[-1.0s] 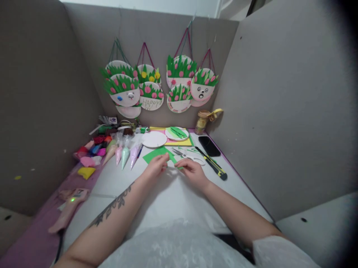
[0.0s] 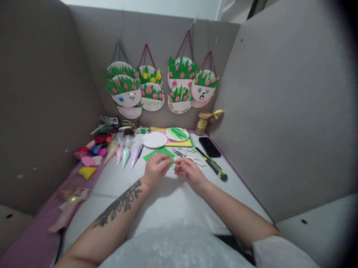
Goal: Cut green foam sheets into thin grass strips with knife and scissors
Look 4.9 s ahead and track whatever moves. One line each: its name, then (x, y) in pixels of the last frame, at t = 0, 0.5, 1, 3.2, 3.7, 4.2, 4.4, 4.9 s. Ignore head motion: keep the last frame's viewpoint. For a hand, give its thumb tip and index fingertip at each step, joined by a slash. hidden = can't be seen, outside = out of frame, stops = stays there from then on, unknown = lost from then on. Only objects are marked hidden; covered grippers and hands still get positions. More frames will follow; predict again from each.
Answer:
green leaf-shaped foam cutouts: (174, 162) (178, 159) (179, 170) (178, 133) stops
thin green foam scraps: (168, 156) (168, 156) (168, 156) (168, 156) (169, 157) (196, 125) (193, 150) (195, 156)
left hand: (172, 163)/(173, 162) (184, 179)/(186, 184) (177, 161)/(174, 162) unknown
right hand: (180, 163)/(176, 163) (176, 169)/(183, 171) (178, 172)/(179, 173) (186, 132)/(185, 134) (165, 160)/(167, 155) (198, 135)/(195, 136) (195, 149)/(195, 148) (173, 168)/(171, 167)

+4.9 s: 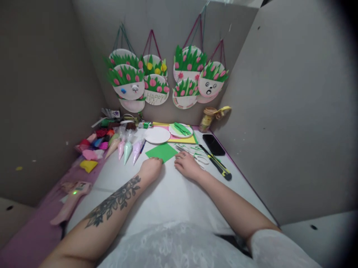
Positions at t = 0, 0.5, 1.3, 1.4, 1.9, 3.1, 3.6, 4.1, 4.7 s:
left hand: (160, 165)/(160, 166) (157, 163)/(156, 166) (155, 162)/(154, 165) (155, 162)/(154, 165) (154, 163)/(154, 164) (155, 161)/(155, 163) (157, 162)/(156, 164) (156, 161)/(156, 163) (149, 164)/(152, 164)
right hand: (176, 164)/(174, 164) (168, 168)/(164, 164) (167, 161)/(167, 162) (168, 160)/(167, 162) (168, 160)/(167, 162) (167, 159)/(167, 160) (166, 161)/(165, 161) (166, 160)/(165, 161) (174, 158)/(172, 159)

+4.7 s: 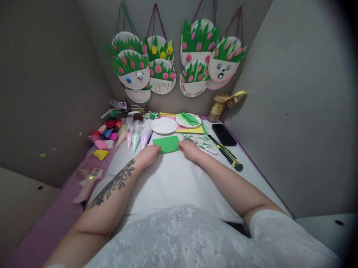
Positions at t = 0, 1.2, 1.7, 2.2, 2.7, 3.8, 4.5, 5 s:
left hand: (156, 153)/(159, 154) (162, 149)/(161, 151) (154, 151)/(153, 152) (164, 154)/(166, 152) (158, 154)/(155, 158) (162, 155)/(163, 156) (154, 150)/(157, 152) (163, 153)/(166, 154)
right hand: (181, 148)/(179, 149) (174, 148)/(174, 148) (181, 147)/(180, 145) (182, 148)/(175, 145) (183, 151)/(181, 153) (175, 157)/(169, 152) (181, 150)/(178, 150) (175, 152)/(175, 152)

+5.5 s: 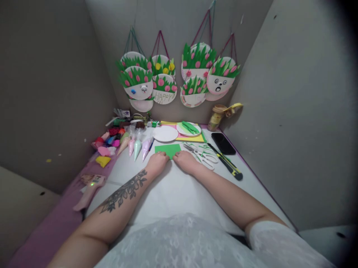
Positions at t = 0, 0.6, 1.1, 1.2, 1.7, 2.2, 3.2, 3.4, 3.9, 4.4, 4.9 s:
left hand: (166, 160)/(167, 162) (167, 159)/(168, 160) (163, 158)/(163, 159) (158, 159)/(159, 160) (165, 159)/(164, 159) (160, 158)/(160, 161) (156, 158)/(154, 160) (157, 157)/(159, 153) (165, 162)/(167, 160) (163, 162)/(163, 163) (152, 162)/(154, 164)
right hand: (176, 160)/(176, 161) (173, 158)/(172, 158) (180, 156)/(177, 157) (184, 156)/(180, 157) (173, 158)/(173, 158) (177, 157)/(177, 157) (182, 154)/(180, 154) (183, 154)/(179, 155) (176, 159)/(171, 158) (180, 161)/(175, 160) (187, 160)/(182, 161)

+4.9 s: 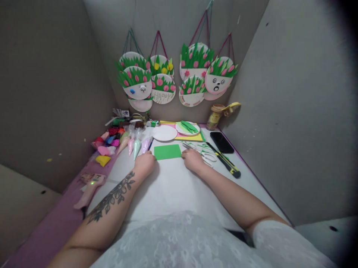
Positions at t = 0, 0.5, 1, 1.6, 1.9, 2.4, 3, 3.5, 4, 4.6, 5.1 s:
left hand: (151, 161)/(153, 163) (160, 161)/(166, 158) (153, 158)/(159, 153) (159, 158)/(159, 160) (160, 157)/(158, 160) (158, 156)/(157, 159) (162, 156)/(162, 159) (162, 157)/(167, 157) (159, 160)/(160, 163) (150, 159)/(153, 159) (164, 163)/(167, 161)
right hand: (186, 159)/(181, 160) (177, 161)/(169, 157) (184, 152)/(180, 152) (182, 155)/(180, 158) (181, 154)/(180, 157) (180, 154)/(179, 155) (182, 154)/(179, 155) (183, 155)/(176, 155) (182, 159)/(179, 160) (188, 156)/(182, 154) (171, 166)/(166, 157)

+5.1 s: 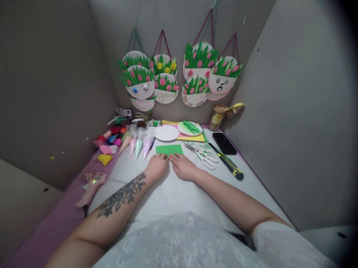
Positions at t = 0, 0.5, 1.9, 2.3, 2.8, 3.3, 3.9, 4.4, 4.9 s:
black and yellow utility knife: (228, 162) (228, 162) (247, 159) (197, 149) (199, 148) (199, 156) stops
left hand: (166, 163)/(169, 161) (157, 162)/(157, 165) (160, 157)/(160, 158) (160, 157)/(160, 158) (160, 156)/(160, 158) (166, 155)/(167, 157) (171, 154)/(171, 155) (175, 157)/(176, 157) (178, 155)/(174, 158)
right hand: (173, 166)/(167, 157) (182, 163)/(180, 157) (254, 168)/(243, 155) (203, 157)/(198, 150) (206, 156)/(202, 148) (210, 160)/(201, 153) (209, 158)/(198, 152) (209, 158)/(197, 152) (212, 160)/(199, 154)

